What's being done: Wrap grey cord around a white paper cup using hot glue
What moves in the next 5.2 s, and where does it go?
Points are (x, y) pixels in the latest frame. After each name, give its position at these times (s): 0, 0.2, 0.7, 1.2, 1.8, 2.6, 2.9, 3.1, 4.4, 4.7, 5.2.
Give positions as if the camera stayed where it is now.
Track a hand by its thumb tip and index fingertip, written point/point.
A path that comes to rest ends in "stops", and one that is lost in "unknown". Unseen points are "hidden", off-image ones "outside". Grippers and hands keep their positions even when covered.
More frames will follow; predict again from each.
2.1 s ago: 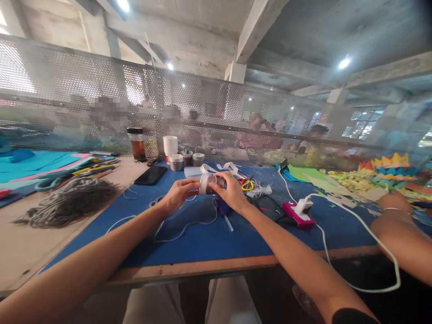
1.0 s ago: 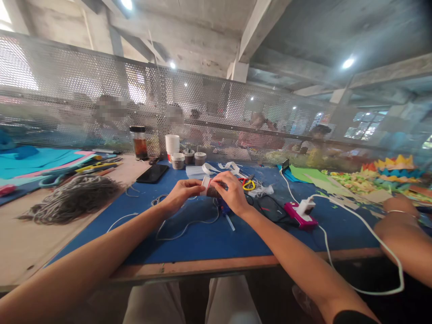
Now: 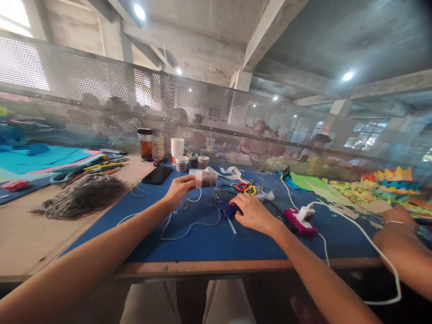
white paper cup wrapped in grey cord: (207, 179) (206, 179) (206, 180) (210, 184) (217, 189) stops
blue hot glue gun: (227, 210) (227, 209) (231, 207) (242, 199) (240, 202) (237, 203) (236, 202) (236, 203) stops
left hand: (201, 182)/(202, 180) (200, 182)/(201, 180) (200, 183)/(202, 181) (204, 187)/(205, 185) (213, 195)/(213, 192) stops
right hand: (238, 211)/(232, 205) (237, 212)/(229, 203) (239, 210)/(233, 199) (241, 210)/(240, 203) (235, 209)/(236, 207) stops

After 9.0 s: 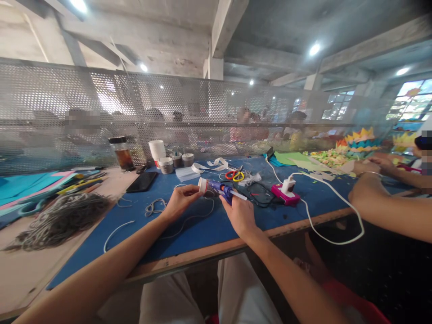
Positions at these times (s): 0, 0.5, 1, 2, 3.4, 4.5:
white paper cup wrapped in grey cord: (207, 187) (206, 187) (201, 183) (201, 183) (195, 180) (202, 185)
blue hot glue gun: (223, 191) (222, 191) (225, 191) (229, 208) stops
left hand: (204, 193)/(205, 192) (203, 192)/(205, 190) (196, 187)/(197, 185) (195, 186)/(196, 184) (189, 183)/(192, 181) (195, 188)/(197, 187)
right hand: (223, 197)/(228, 195) (222, 198)/(227, 194) (223, 198)/(227, 193) (240, 208)/(235, 200) (203, 177)/(206, 181) (202, 166)/(203, 168)

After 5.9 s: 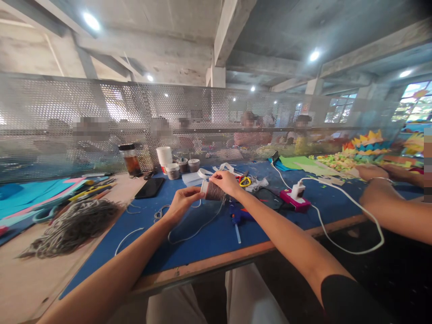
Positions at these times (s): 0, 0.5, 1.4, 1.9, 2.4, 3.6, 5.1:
white paper cup wrapped in grey cord: (211, 191) (212, 192) (210, 188) (207, 193) (201, 184) (203, 191) (203, 193)
blue hot glue gun: (238, 216) (238, 216) (238, 216) (238, 216) (238, 216) (246, 204) (222, 190)
left hand: (205, 194)/(208, 190) (205, 195)/(209, 192) (203, 193)/(206, 191) (200, 190)/(201, 192) (195, 187)/(196, 187) (198, 196)/(197, 196) (201, 198)/(199, 197)
right hand: (211, 179)/(211, 181) (211, 180)/(211, 183) (212, 175)/(212, 181) (210, 178)/(209, 180) (209, 181)/(207, 182) (252, 212)/(249, 201) (221, 197)/(223, 192)

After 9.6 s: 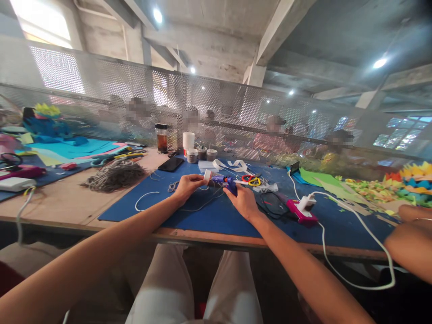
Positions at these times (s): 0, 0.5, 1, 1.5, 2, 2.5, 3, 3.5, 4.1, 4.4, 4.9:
blue hot glue gun: (227, 183) (227, 183) (228, 183) (229, 182) (230, 181) (230, 181) (230, 181) (236, 174) (240, 202) (239, 205) (233, 208)
right hand: (226, 189)/(230, 185) (225, 190)/(230, 186) (226, 189)/(231, 185) (227, 187)/(232, 185) (228, 187)/(232, 184) (228, 187)/(233, 186) (227, 187)/(232, 186) (236, 181)/(240, 178) (246, 208)/(247, 205) (245, 207)/(248, 204) (211, 182)/(218, 179)

